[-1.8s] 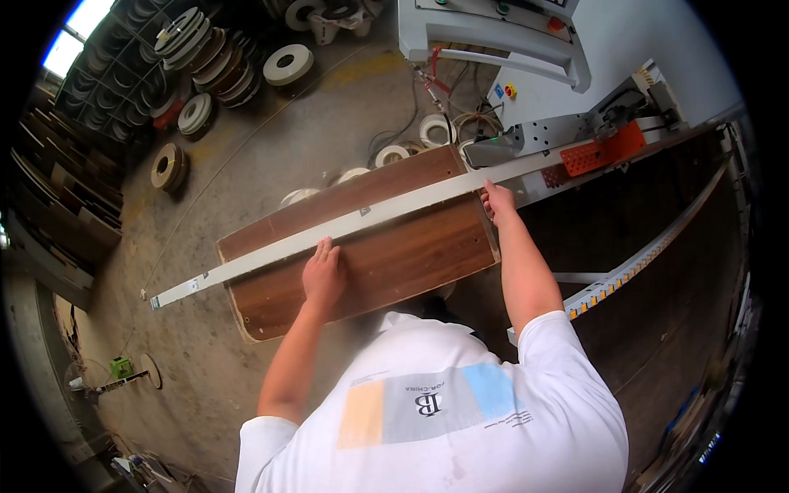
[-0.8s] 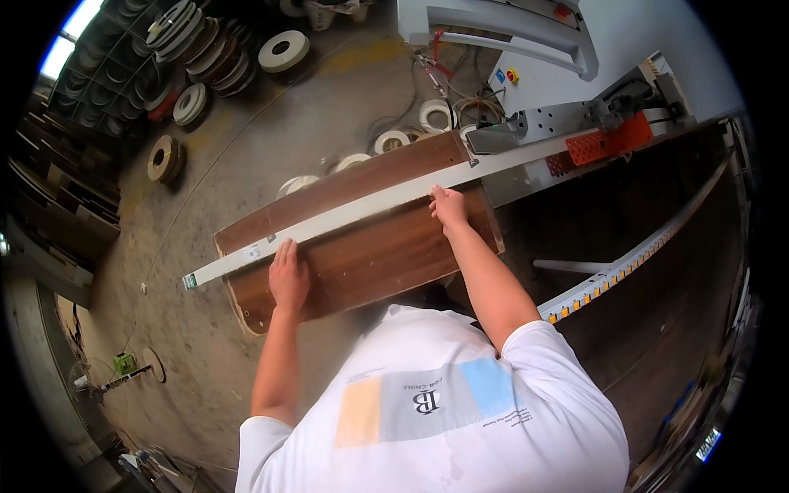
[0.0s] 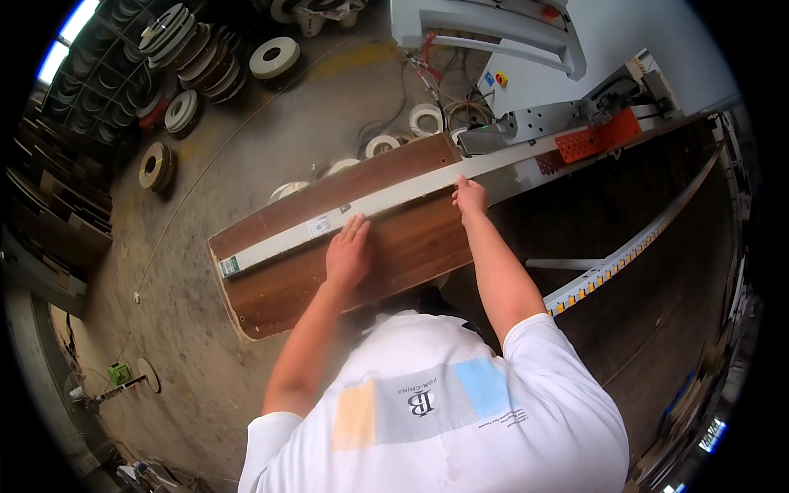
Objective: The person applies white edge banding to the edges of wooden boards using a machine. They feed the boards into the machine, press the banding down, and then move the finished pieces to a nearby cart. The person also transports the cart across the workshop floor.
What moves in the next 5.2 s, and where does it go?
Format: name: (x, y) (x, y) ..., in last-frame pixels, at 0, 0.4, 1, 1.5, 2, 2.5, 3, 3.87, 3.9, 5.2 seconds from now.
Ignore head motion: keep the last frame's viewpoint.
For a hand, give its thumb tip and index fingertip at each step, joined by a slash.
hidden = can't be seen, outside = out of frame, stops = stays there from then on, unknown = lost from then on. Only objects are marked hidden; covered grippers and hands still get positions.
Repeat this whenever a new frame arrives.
long narrow white board: (469, 168) (480, 164) (502, 156) (513, 155) (535, 147) (552, 143) (576, 136) hidden hidden hidden
left hand: (364, 246)/(364, 222) (293, 269)/(284, 247) (332, 256)/(329, 235) (349, 265)/(348, 257) (349, 261)/(348, 255) (346, 263)/(343, 257) (337, 254)/(335, 251) (356, 240)/(353, 235) (363, 232)/(360, 227) (415, 84)/(411, 67)
right hand: (459, 175)/(453, 187) (444, 182)/(439, 195) (435, 183)/(429, 197) (419, 190)/(414, 204) (422, 190)/(417, 205) (469, 173)/(462, 185) (495, 160)/(491, 175) (521, 220)/(515, 233) (509, 225)/(504, 241) (506, 351)/(501, 360)

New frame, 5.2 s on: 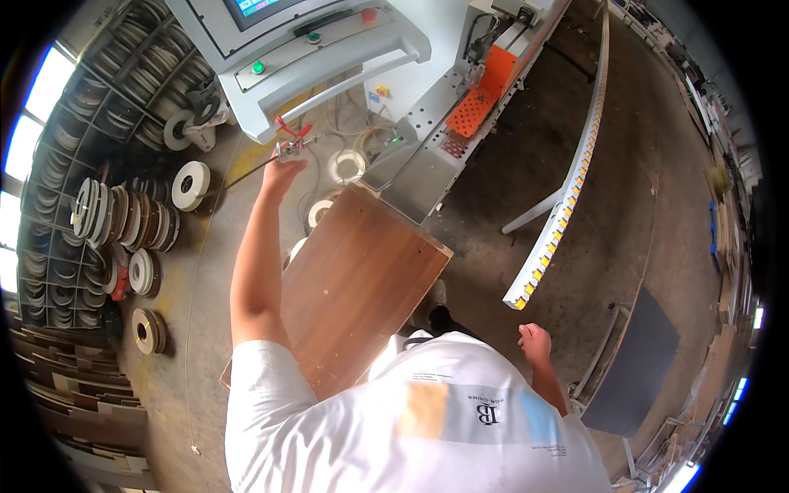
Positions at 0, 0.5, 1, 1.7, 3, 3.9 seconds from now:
metal air blow gun with long nozzle: (284, 153) (284, 143) (262, 163) (223, 287) (395, 104) hidden
left hand: (300, 159)/(290, 146) (300, 158)/(294, 154) (268, 162)/(265, 147) (221, 307)/(207, 279) (413, 119)/(401, 115) (513, 469)/(511, 464)
right hand: (522, 327)/(522, 336) (507, 358)/(508, 363) (512, 340)/(511, 343) (510, 295)/(508, 302) (451, 431)/(442, 432) (428, 488)/(427, 484)

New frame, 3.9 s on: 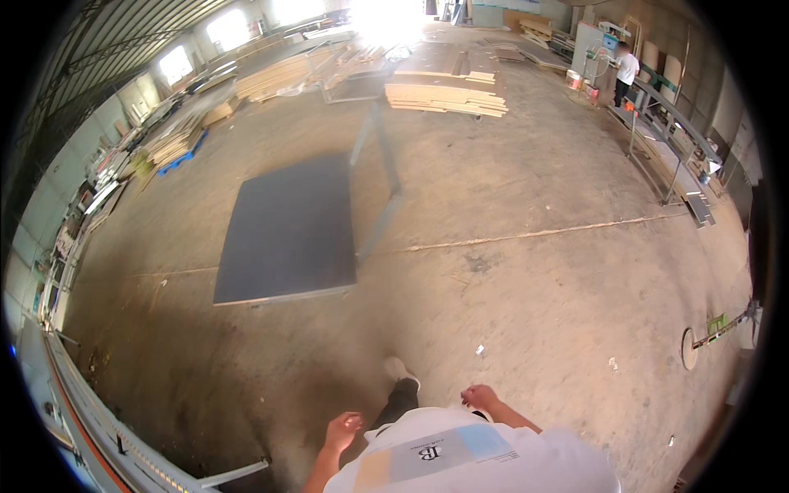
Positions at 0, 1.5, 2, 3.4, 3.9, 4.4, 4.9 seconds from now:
cart with dark gray top: (291, 229) (307, 165) (278, 172) (170, 185) (145, 200) (130, 207) (115, 215)
left hand: (358, 419)/(361, 418) (390, 203)/(375, 202) (372, 206)/(370, 211) (202, 219)/(194, 220) (167, 225)/(162, 224) (137, 243)/(134, 244) (125, 237)/(122, 236)
right hand: (461, 402)/(461, 401) (440, 160)/(444, 162) (360, 159)/(364, 158) (211, 177)/(211, 177) (194, 180)/(192, 178) (161, 202)/(160, 198) (150, 197)/(149, 196)

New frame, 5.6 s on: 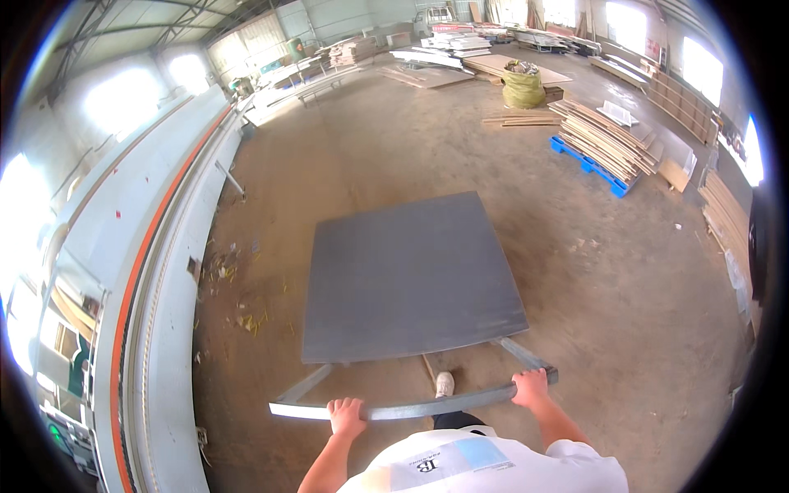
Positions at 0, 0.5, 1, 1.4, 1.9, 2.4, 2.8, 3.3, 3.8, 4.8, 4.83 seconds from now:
cart with dark gray top: (409, 277) (392, 196) (383, 149) (390, 125) (394, 105) (394, 89) (406, 81) (411, 70) (420, 65) (432, 56) (434, 56)
left hand: (362, 419)/(361, 404) (376, 300)/(369, 286) (361, 219)/(359, 213) (348, 182)/(347, 178) (361, 146)/(361, 142) (365, 120)/(366, 119) (371, 108)/(373, 105) (385, 93)/(387, 89) (393, 81)/(394, 78) (387, 93)/(387, 95) (385, 94)/(386, 96)
right hand: (515, 397)/(516, 385) (464, 298)/(467, 290) (428, 222)/(433, 218) (401, 176)/(405, 176) (407, 144)/(410, 144) (399, 117)/(405, 119) (401, 105)/(404, 107) (406, 91)/(410, 92) (407, 83)/(411, 84) (428, 69)/(434, 70) (429, 70)/(435, 70)

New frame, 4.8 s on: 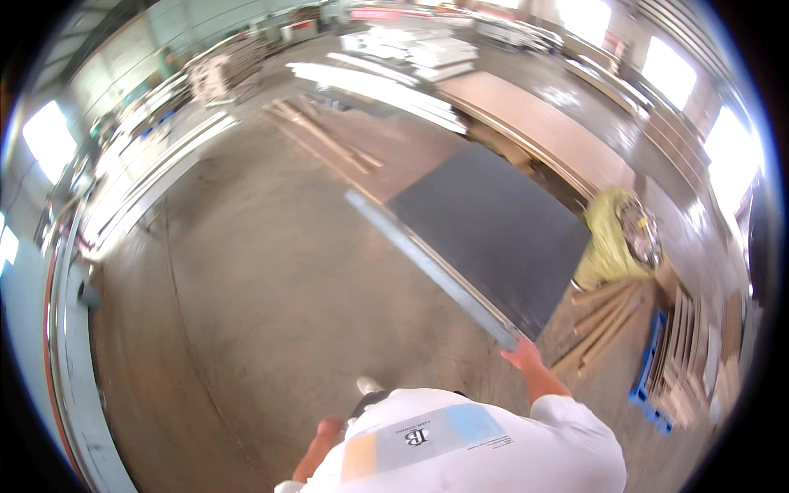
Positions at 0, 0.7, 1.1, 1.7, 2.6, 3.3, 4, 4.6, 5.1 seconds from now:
left hand: (342, 431)/(342, 428) (297, 339)/(297, 341) (267, 312)/(270, 316) (238, 229)/(240, 232) (236, 180)/(238, 182) (234, 129)/(236, 130) (236, 135)/(237, 137) (226, 122)/(227, 124) (232, 112)/(232, 116)
right hand: (497, 353)/(512, 340) (364, 268)/(372, 273) (308, 205)/(316, 209) (324, 179)/(330, 183) (286, 117)/(287, 119) (280, 108)/(283, 109) (264, 92)/(266, 94) (275, 88)/(277, 90) (273, 86)/(274, 87)

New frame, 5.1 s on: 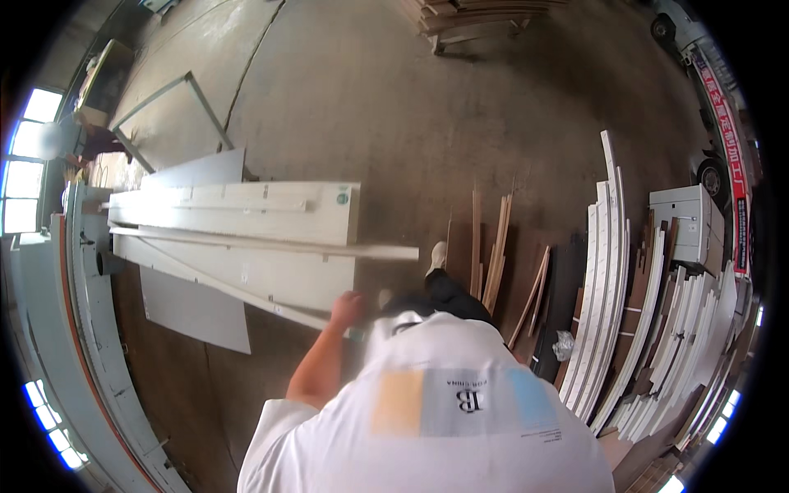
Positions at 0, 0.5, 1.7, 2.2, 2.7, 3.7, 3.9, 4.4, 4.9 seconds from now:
light gray cart loaded with white boards: (197, 244) (197, 244) (197, 244) (197, 244) (145, 153) (132, 152) (129, 154) (123, 166) (124, 179)
left hand: (361, 295)/(359, 292) (389, 278)/(386, 277) (311, 123)/(309, 127) (249, 92)/(250, 95) (189, 97)/(182, 112) (187, 102)/(188, 116) (178, 101)/(178, 116) (166, 100)/(167, 114) (169, 100)/(172, 112)
right hand: (500, 353)/(502, 351) (544, 244)/(541, 248) (432, 91)/(440, 97) outside/(345, 2) (323, 17)/(328, 20) (226, 27)/(230, 28) (228, 36)/(232, 37) (194, 53)/(198, 53) (152, 94)/(157, 94)

